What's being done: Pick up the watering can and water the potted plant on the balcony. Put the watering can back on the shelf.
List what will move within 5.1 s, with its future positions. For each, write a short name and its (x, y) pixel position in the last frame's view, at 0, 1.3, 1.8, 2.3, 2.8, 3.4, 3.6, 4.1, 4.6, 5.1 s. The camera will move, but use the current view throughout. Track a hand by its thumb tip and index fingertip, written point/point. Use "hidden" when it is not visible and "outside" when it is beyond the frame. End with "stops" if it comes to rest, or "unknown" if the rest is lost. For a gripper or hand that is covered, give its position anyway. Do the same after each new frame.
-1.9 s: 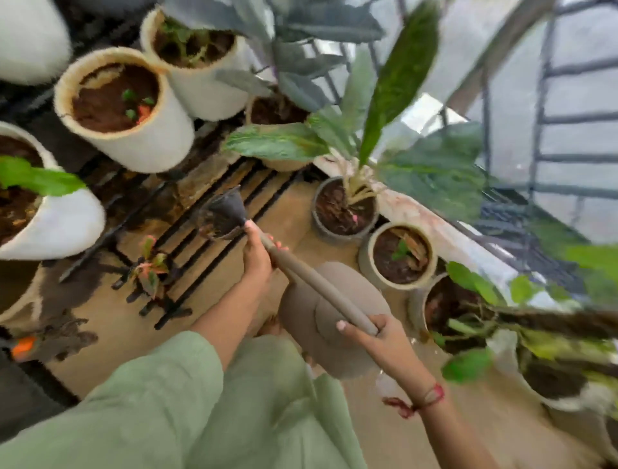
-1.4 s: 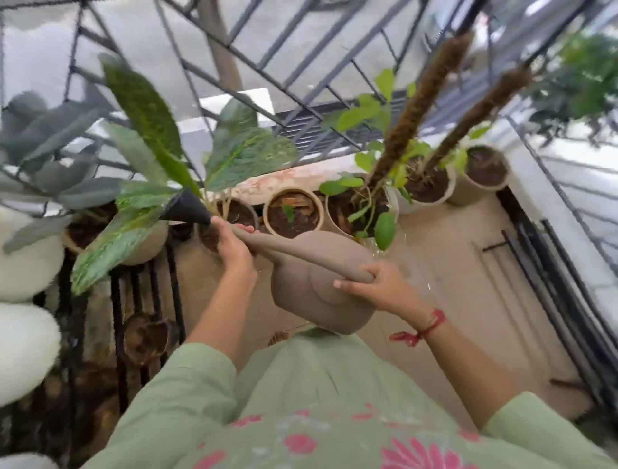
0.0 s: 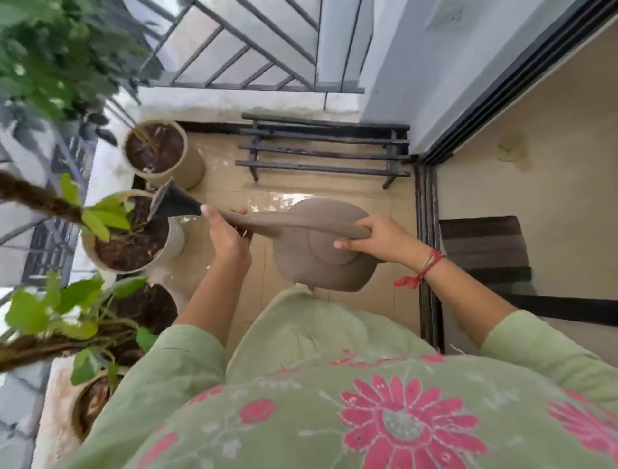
taupe plastic watering can: (321, 244) (337, 128) (339, 129) (335, 127) (337, 129) (337, 129) (337, 129) hidden hidden hidden
left hand: (207, 204)/(236, 206) (281, 115)/(288, 131) (290, 110)/(294, 122) (284, 111)/(288, 125) (282, 113)/(292, 118) (221, 160)/(228, 156) (181, 255)/(188, 246) outside outside outside
right hand: (334, 243)/(357, 249) (345, 124)/(351, 128) (349, 116)/(352, 118) (347, 121)/(354, 117) (338, 98)/(342, 92) (264, 142)/(270, 142) (213, 213)/(220, 212) outside outside outside

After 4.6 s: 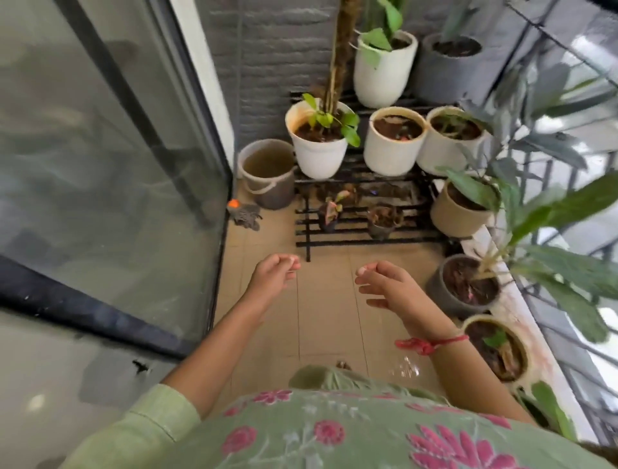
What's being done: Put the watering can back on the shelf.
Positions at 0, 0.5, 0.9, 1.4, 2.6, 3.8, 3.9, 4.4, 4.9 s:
string mop with grey and orange handle: (238, 106) (238, 106) (238, 106) (238, 106) (244, 89) (197, 115) (197, 126) (184, 147) (192, 178)
left hand: (291, 259)/(301, 259) (280, 192)/(290, 189) (236, 170)/(241, 164) (191, 101)/(197, 100) (179, 14)/(181, 16) outside/(161, 13) outside/(158, 22) (111, 30)/(115, 42) (155, 96)/(153, 99)
right hand: (359, 270)/(356, 272) (340, 198)/(338, 203) (272, 156)/(273, 160) (225, 90)/(221, 90) (225, 7)/(243, 22) (170, 74)/(165, 64) (174, 94)/(167, 87) (146, 117)/(167, 124) (187, 150)/(172, 148)

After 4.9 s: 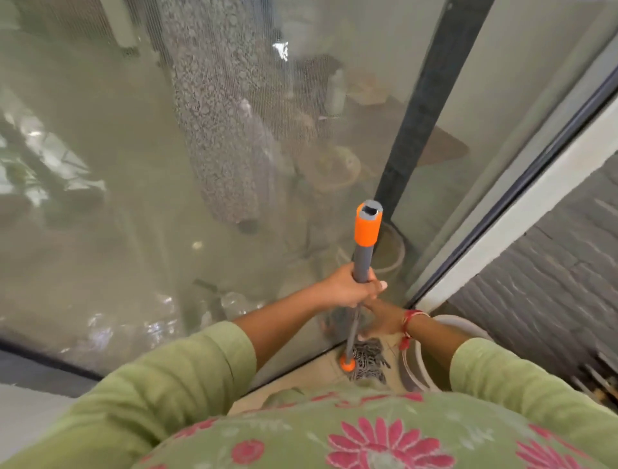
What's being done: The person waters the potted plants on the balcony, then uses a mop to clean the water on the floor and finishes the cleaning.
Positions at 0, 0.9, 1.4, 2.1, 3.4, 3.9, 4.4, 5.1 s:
string mop with grey and orange handle: (356, 311) (264, 354) outside hidden hidden hidden hidden outside
left hand: (384, 283)/(373, 290) (145, 295)/(165, 349) unknown
right hand: (358, 336)/(353, 305) (284, 378)/(295, 370) outside unknown

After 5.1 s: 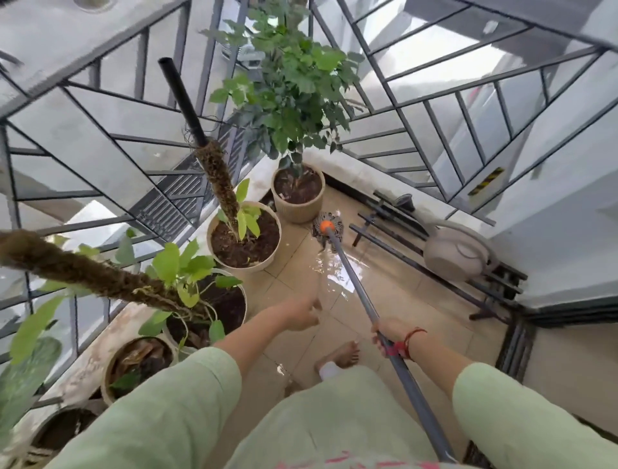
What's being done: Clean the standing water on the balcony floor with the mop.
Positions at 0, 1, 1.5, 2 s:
string mop with grey and orange handle: (375, 319) (373, 271) (350, 264) hidden
left hand: (316, 318)/(317, 306) (343, 256)/(343, 255) (334, 266)/(347, 246) unknown
right hand: (376, 333)/(378, 336) (373, 288)/(376, 291) (347, 287)/(346, 290) unknown

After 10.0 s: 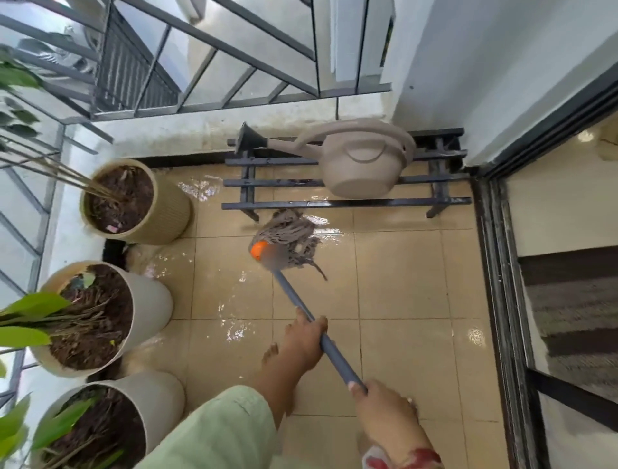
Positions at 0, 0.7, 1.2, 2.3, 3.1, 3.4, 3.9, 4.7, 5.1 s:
string mop with grey and orange handle: (333, 353) (423, 318) (473, 376) (439, 319) (379, 353) (334, 304) (413, 313) (410, 341) (340, 310)
left hand: (327, 340)/(319, 328) (403, 302)/(399, 291) (450, 361)/(447, 339) (402, 294)/(392, 267) (363, 333)/(369, 330) (317, 284)/(323, 277) (381, 289)/(386, 277) (399, 313)/(393, 305) (325, 286)/(319, 276)
right hand: (358, 371)/(363, 383) (458, 339)/(455, 355) (513, 419)/(506, 447) (470, 337)/(479, 349) (397, 376)/(406, 387) (345, 312)/(354, 313) (437, 323)/(444, 327) (429, 363)/(435, 368) (355, 319)/(361, 321)

